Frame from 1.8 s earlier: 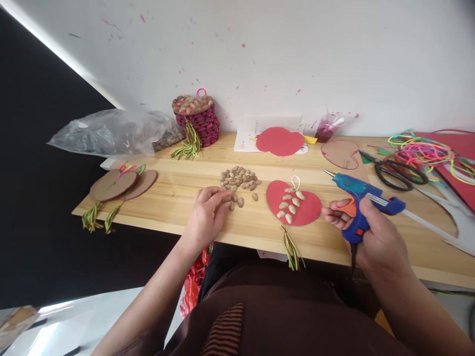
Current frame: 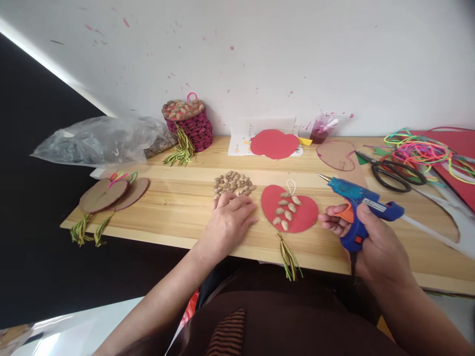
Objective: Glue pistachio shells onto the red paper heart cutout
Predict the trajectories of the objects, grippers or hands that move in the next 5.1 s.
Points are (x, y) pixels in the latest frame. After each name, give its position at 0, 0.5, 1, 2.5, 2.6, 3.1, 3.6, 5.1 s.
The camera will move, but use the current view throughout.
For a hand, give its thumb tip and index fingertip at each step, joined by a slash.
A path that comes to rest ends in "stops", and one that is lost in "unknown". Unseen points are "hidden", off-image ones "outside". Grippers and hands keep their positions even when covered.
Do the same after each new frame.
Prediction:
left hand: (256, 218)/(259, 208) (200, 182)/(206, 177) (214, 199)/(216, 196) (211, 202)/(217, 197) (210, 200)/(220, 198) (212, 199)/(210, 201) (207, 198)/(214, 196) (209, 193)/(210, 194)

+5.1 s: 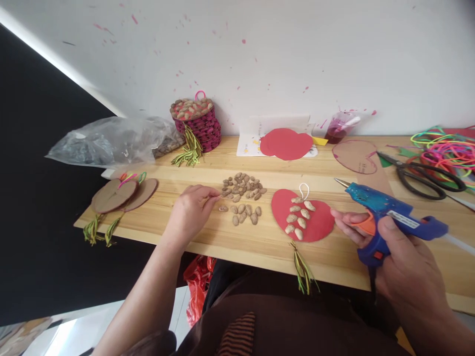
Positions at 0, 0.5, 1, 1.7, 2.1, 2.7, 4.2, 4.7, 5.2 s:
blue hot glue gun: (381, 215) (381, 214) (381, 213) (381, 215) (389, 216) (399, 264) (397, 296) (397, 297) (388, 304)
pale pistachio shell: hidden hidden hidden hidden (215, 208) (280, 232) (294, 248) (289, 243) (289, 242)
tan pistachio shell: (223, 209) (223, 209) (227, 207) (234, 209) (234, 209) hidden hidden hidden hidden
left hand: (218, 196)/(219, 197) (216, 194)/(220, 194) (221, 206)/(224, 205) (222, 207)/(224, 209) (221, 208)/(221, 208) (280, 235)/(277, 229) (292, 254)/(289, 245) (289, 249)/(284, 240) (290, 249)/(283, 237)

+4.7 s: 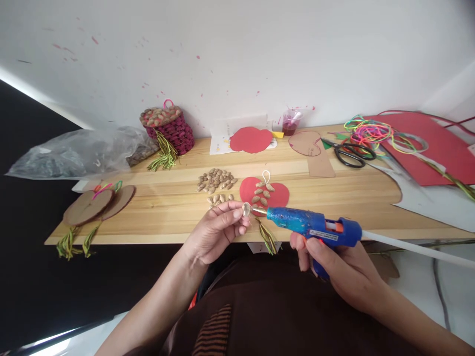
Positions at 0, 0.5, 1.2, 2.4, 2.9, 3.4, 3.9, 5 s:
blue hot glue gun: (316, 228) (311, 234) (310, 234) (313, 220) (316, 179) (305, 172) stops
pale pistachio shell: (246, 210) (246, 209) (248, 209) (246, 206) (252, 179) (255, 177) (258, 176) (258, 179)
left hand: (244, 212)/(244, 209) (244, 212)/(243, 207) (246, 213)/(244, 208) (245, 208)/(245, 206) (250, 183)/(249, 180) (251, 177)/(256, 179) (257, 178)/(259, 181) (253, 179)/(256, 182)
right hand: (305, 238)/(306, 265) (301, 244)/(302, 266) (300, 243)/(303, 266) (302, 226)/(301, 245) (317, 172)/(301, 187) (304, 167)/(293, 180) (300, 170)/(292, 180) (298, 170)/(289, 179)

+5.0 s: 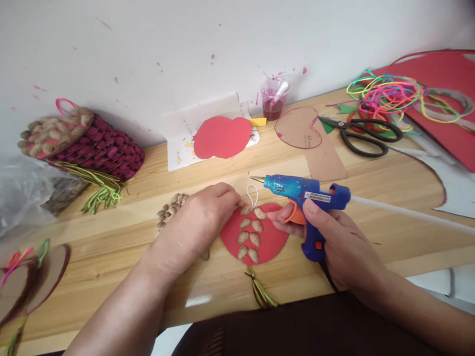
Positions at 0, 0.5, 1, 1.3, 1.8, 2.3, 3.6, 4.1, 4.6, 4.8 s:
left hand: (233, 206)/(239, 207) (233, 205)/(242, 199) (230, 202)/(238, 197) (234, 201)/(242, 203) (233, 201)/(241, 207) (231, 202)/(240, 207) (224, 209)/(237, 193) (235, 227)/(247, 207) (243, 227)/(250, 205) (245, 226)/(249, 205)

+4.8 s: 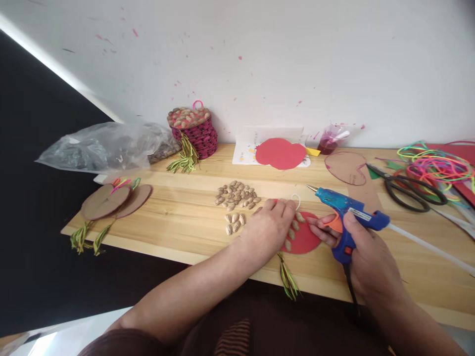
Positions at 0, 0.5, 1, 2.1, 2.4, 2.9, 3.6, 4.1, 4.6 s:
blue hot glue gun: (346, 213) (346, 212) (347, 213) (358, 220) (359, 218) (361, 217) (361, 216) (362, 216) (368, 215)
left hand: (285, 220)/(293, 206) (286, 220)/(291, 208) (284, 220)/(291, 207) (247, 196)/(253, 195) (254, 196)/(258, 197) (258, 187)/(256, 189) (257, 189)/(266, 186) (260, 184)/(269, 184) (263, 182)/(264, 183)
right hand: (341, 208)/(328, 217) (341, 209)/(327, 217) (343, 209)/(328, 219) (357, 214)/(333, 222) (357, 213)/(334, 221) (359, 212)/(337, 221) (356, 211)/(337, 221) (358, 210)/(338, 221) (367, 210)/(343, 220)

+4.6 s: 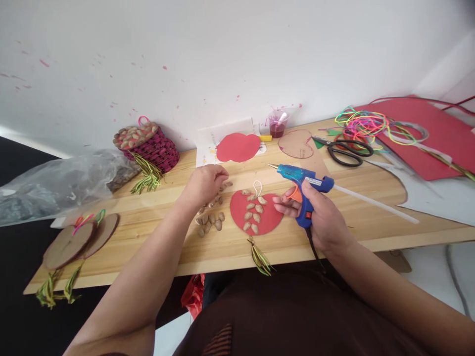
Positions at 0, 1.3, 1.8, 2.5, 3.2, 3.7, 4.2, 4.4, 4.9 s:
blue hot glue gun: (306, 183) (331, 188) (330, 187) (328, 187) (320, 188) (313, 188) (317, 188) stops
left hand: (226, 178)/(228, 179) (265, 195)/(276, 187) (266, 196)/(276, 189) (218, 183)/(213, 191) (187, 176)/(194, 172) (199, 188)/(211, 181) (202, 186)/(210, 182) (206, 187)/(213, 184) (208, 188)/(210, 186)
right hand: (303, 179)/(291, 193) (332, 184)/(312, 197) (333, 183)/(312, 197) (331, 185)/(310, 197) (318, 185)/(303, 196) (310, 183)/(299, 197) (315, 185)/(302, 197) stops

